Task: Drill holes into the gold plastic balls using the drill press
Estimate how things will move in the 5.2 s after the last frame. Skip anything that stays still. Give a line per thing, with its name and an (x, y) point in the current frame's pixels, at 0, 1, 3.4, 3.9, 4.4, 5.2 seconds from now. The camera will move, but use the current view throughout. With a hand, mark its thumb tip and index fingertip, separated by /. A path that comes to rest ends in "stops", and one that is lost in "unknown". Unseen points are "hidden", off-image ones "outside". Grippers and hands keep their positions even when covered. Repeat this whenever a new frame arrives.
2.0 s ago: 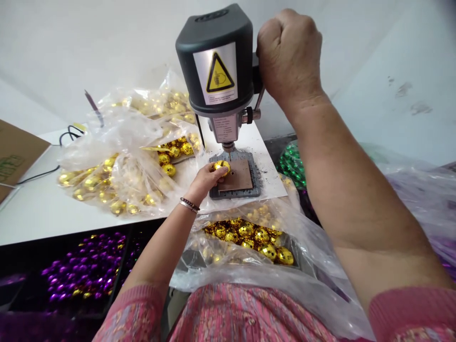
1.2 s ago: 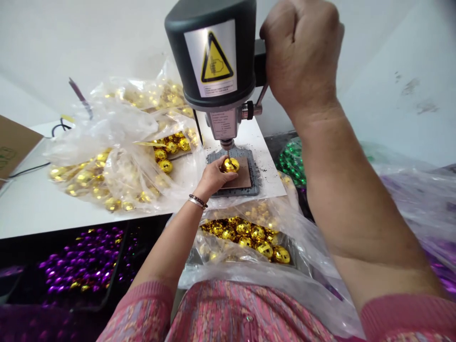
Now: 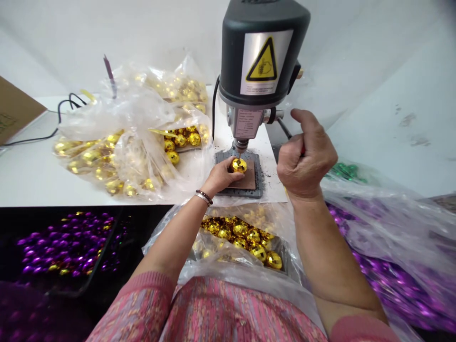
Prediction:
drill press lever with red knob: (289, 136) hidden (290, 88) (294, 89) (299, 91) (290, 131)

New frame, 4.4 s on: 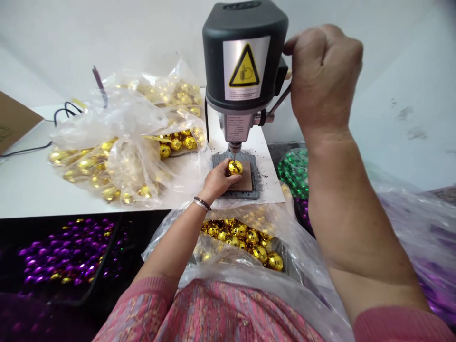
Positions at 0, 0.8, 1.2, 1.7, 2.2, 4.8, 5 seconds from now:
drill press lever with red knob: (287, 93) (279, 134) (278, 137) (272, 142) (283, 118) (280, 95) (283, 95)
left hand: (240, 177)/(234, 160) (240, 177)/(234, 160) (241, 177)/(233, 160) (240, 177)/(234, 160) (239, 177)/(232, 159) (191, 172)/(195, 163) (176, 150)/(178, 139)
right hand: (307, 34)/(280, 57) (285, 134)/(273, 111) (282, 143)/(274, 120) (274, 156)/(267, 138) (299, 98)/(280, 88) (299, 44)/(276, 57) (300, 41)/(275, 61)

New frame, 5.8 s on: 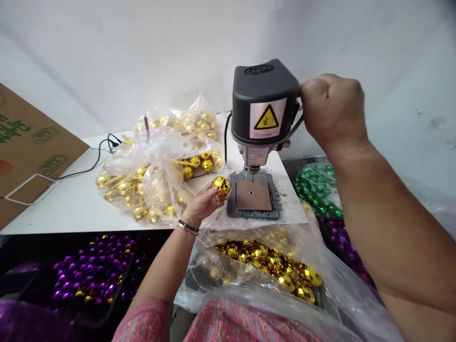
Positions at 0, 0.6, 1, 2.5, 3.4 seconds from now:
drill press lever with red knob: (301, 121) (296, 122) (294, 124) (302, 137) (296, 160)
gold plastic ball: (222, 186) (230, 197) (238, 192) (252, 188) (253, 188)
left hand: (217, 185)/(221, 182) (229, 197)/(229, 186) (244, 197)/(237, 184) (257, 198)/(251, 178) (258, 198)/(253, 179)
right hand: (311, 86)/(308, 104) (309, 79)/(298, 99) (312, 73)/(287, 90) (316, 110)/(289, 117) (303, 167)/(293, 146)

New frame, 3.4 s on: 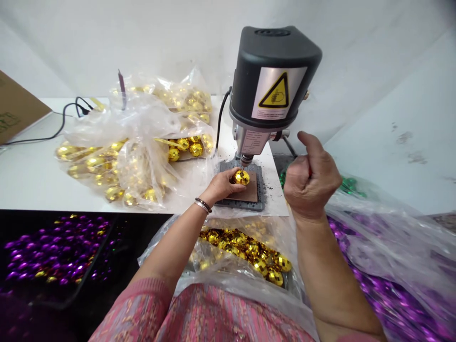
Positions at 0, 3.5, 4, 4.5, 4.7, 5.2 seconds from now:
drill press lever with red knob: (293, 152) (296, 111) (297, 129) (297, 149) (295, 152) (285, 154)
right hand: (299, 160)/(292, 136) (332, 51)/(294, 74) unknown

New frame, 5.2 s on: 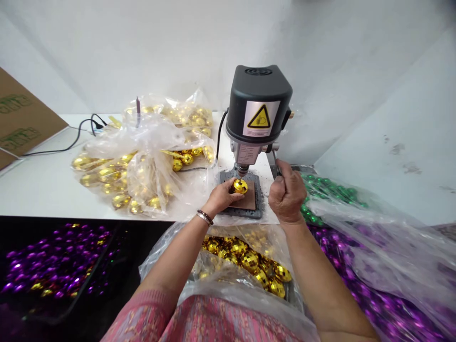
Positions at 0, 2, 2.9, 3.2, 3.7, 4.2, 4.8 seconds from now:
drill press lever with red knob: (276, 164) (290, 140) (289, 139) (290, 139) (287, 148) (283, 160) (277, 164)
gold plastic ball: hidden (191, 165) (231, 185) (235, 185) (239, 185) stops
left hand: (243, 196)/(240, 179) (194, 171)/(190, 169) (238, 190)/(235, 186) (241, 192)/(237, 181) (244, 195)/(240, 179) stops
right hand: (279, 179)/(274, 160) (307, 114)/(281, 118) (307, 108)/(284, 125) (302, 108)/(281, 122) (296, 134)/(279, 134) (287, 164)/(281, 145) (281, 178)/(272, 161)

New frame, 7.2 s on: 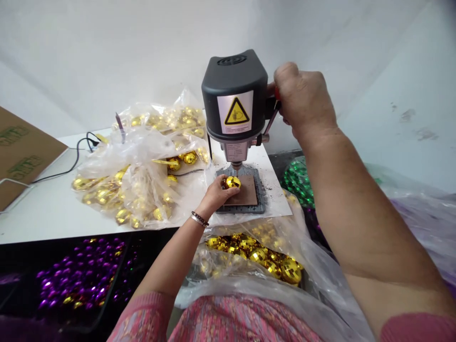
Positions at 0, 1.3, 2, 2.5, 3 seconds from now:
drill press lever with red knob: (274, 114) (273, 154) (268, 154) (272, 157) (275, 126)
gold plastic ball: (232, 183) (239, 183) (239, 183) (239, 185) (236, 193)
left hand: (238, 189)/(231, 178) (243, 194)/(237, 175) (243, 194)/(238, 176) (244, 193)/(238, 178) (242, 200)/(236, 191)
right hand: (288, 67)/(264, 97) (278, 160)/(268, 143) (275, 171)/(262, 157) (278, 160)/(265, 147) (282, 91)/(266, 110)

